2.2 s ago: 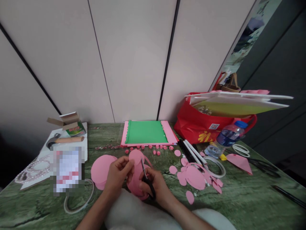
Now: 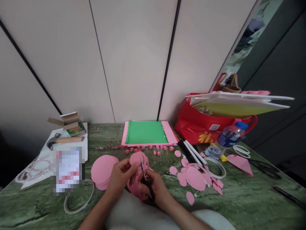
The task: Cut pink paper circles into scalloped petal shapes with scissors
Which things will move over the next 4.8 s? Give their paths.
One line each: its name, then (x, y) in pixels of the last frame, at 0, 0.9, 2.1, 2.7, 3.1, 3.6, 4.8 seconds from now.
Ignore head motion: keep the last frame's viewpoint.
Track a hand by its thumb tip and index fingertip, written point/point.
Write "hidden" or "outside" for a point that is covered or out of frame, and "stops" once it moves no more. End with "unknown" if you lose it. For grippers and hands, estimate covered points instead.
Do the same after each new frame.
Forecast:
left hand: (140, 163)/(136, 171) (142, 166)/(135, 176) (139, 163)/(136, 175) (142, 167)/(137, 178) (139, 165)/(135, 177) (138, 162)/(133, 174) (142, 166)/(139, 179)

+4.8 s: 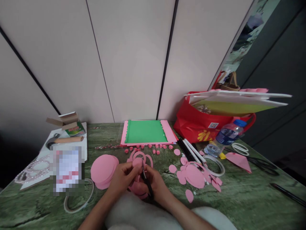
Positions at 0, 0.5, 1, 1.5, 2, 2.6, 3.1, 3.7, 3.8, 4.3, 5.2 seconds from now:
small black-handled scissors: (145, 178) (145, 178) (144, 181) (144, 181) (146, 179) (153, 174) (156, 163) (160, 160) (158, 160) (152, 157) (160, 154)
spiral-cut pink paper circle: (139, 161) (139, 160) (138, 158) (137, 158) (139, 158) (138, 157) (141, 156) (145, 155) (145, 156) (144, 156) (139, 160)
small pink paper disc: hidden hidden hidden hidden hidden (128, 156) (131, 158) (142, 180) (142, 178) (134, 169) (122, 157)
left hand: (141, 165)/(138, 178) (140, 163)/(134, 177) (132, 159)/(130, 169) (138, 164)/(134, 177) (139, 163)/(133, 174) (131, 156)/(129, 166) (134, 158)/(135, 164) (144, 176)/(144, 186) (145, 175)/(144, 184) (130, 163)/(128, 171) (132, 155)/(139, 153)
right hand: (134, 188)/(139, 177) (135, 187)/(140, 179) (134, 190)/(139, 183) (133, 191)/(139, 181) (136, 189)/(142, 181) (144, 170)/(150, 168) (149, 163)/(152, 161) (152, 157)/(155, 158) (151, 160)/(155, 160) (152, 161)/(149, 150) (150, 152)/(154, 148)

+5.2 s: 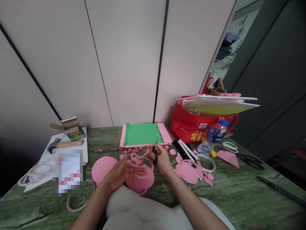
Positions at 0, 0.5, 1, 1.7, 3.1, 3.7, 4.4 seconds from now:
small black-handled scissors: (156, 152) (150, 161) (152, 158) (150, 159) (155, 153) (156, 154) (151, 157)
spiral-cut pink paper circle: (137, 159) (134, 164) (131, 153) (137, 162) (141, 159) (136, 166) (135, 159)
left hand: (131, 154)/(137, 152) (127, 156)/(130, 151) (128, 156)/(129, 151) (139, 163)/(140, 154) unknown
right hand: (147, 151)/(150, 147) (142, 165)/(143, 159) (143, 157)/(147, 151) (140, 160)/(146, 157) (145, 157)/(148, 155) (146, 154)/(149, 153) (144, 156)/(145, 158)

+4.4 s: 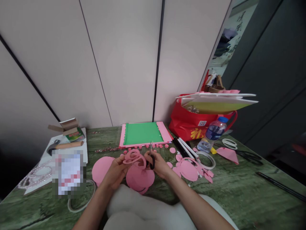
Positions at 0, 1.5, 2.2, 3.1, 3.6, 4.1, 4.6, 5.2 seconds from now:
small black-handled scissors: (151, 157) (152, 159) (151, 159) (151, 157) (148, 159) (149, 157) (147, 161) (169, 152)
spiral-cut pink paper circle: (134, 158) (143, 176) stops
small pink paper disc: (122, 157) (122, 157) (122, 157) hidden hidden (126, 157) (137, 162) hidden
small pink paper disc: hidden (128, 162) (128, 162) (128, 162) (127, 161) (126, 160) (137, 163) hidden
left hand: (135, 162)/(135, 156) (114, 173)/(108, 167) (112, 171)/(108, 172) (126, 159)/(127, 160) (125, 160)/(127, 163) (126, 160)/(128, 161) (138, 162)/(136, 164) (116, 165)/(116, 158)
right hand: (144, 155)/(145, 158) (149, 165)/(148, 159) (148, 165)/(146, 160) (146, 160)/(146, 155) (140, 162)/(145, 156) (140, 160)/(145, 156) (137, 166)/(143, 158) (172, 159)/(167, 157)

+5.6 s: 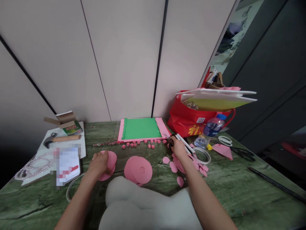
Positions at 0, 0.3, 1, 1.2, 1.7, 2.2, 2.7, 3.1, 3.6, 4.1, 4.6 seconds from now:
small black-handled scissors: (170, 141) (169, 144) (170, 157) (161, 146) (151, 147) (150, 146) (149, 148) (149, 147) (145, 154) stops
small pink paper rose: (149, 146) (149, 146) (149, 146) (149, 146) (148, 147) (146, 148) (144, 149) (142, 149) (135, 157) stops
left hand: (108, 172)/(107, 157) (107, 172)/(107, 163) (102, 160)/(103, 161) (101, 154)/(100, 156) (107, 156)/(103, 158) (111, 164)/(107, 163) (126, 156)/(124, 161) (134, 158)/(135, 152) (136, 159)/(138, 157) (137, 160)/(140, 153) (136, 156)/(140, 153)
right hand: (173, 146)/(170, 140) (173, 147)/(168, 142) (172, 161)/(168, 160) (161, 150)/(159, 147) (153, 149)/(148, 144) (152, 150)/(146, 145) (153, 152)/(145, 147) (141, 149)/(143, 145) (136, 155)/(140, 151) (136, 155)/(141, 149) (135, 155)/(142, 151)

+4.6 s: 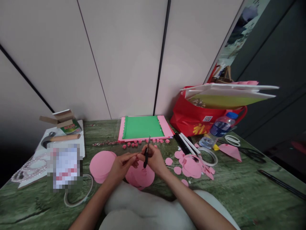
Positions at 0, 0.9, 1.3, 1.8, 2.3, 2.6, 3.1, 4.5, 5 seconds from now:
small black-handled scissors: (146, 155) (143, 162) (145, 158) (147, 154) (155, 145) (152, 145) (166, 138) (147, 159) (138, 186)
large pink paper circle: (102, 164) (102, 164) (102, 164) (102, 164) (102, 164) (103, 161) (105, 162) (132, 143) (127, 152)
small pink paper rose: (137, 158) (135, 159) (135, 157) (135, 156) (150, 145) (150, 146) (150, 145) hidden hidden
left hand: (137, 158)/(142, 155) (136, 155)/(137, 161) (136, 156)/(136, 161) (136, 159)/(135, 158) (117, 160)/(115, 160) (110, 171)/(108, 166) (110, 170)/(107, 169) (133, 149)/(130, 149) (130, 154)/(126, 151)
right hand: (136, 158)/(144, 152) (142, 160)/(135, 160) (136, 158)/(139, 155) (137, 158)/(143, 151) (149, 145)/(150, 143) (153, 146)/(150, 144) (164, 141)/(162, 138) (136, 163)/(141, 155) (123, 193)/(131, 180)

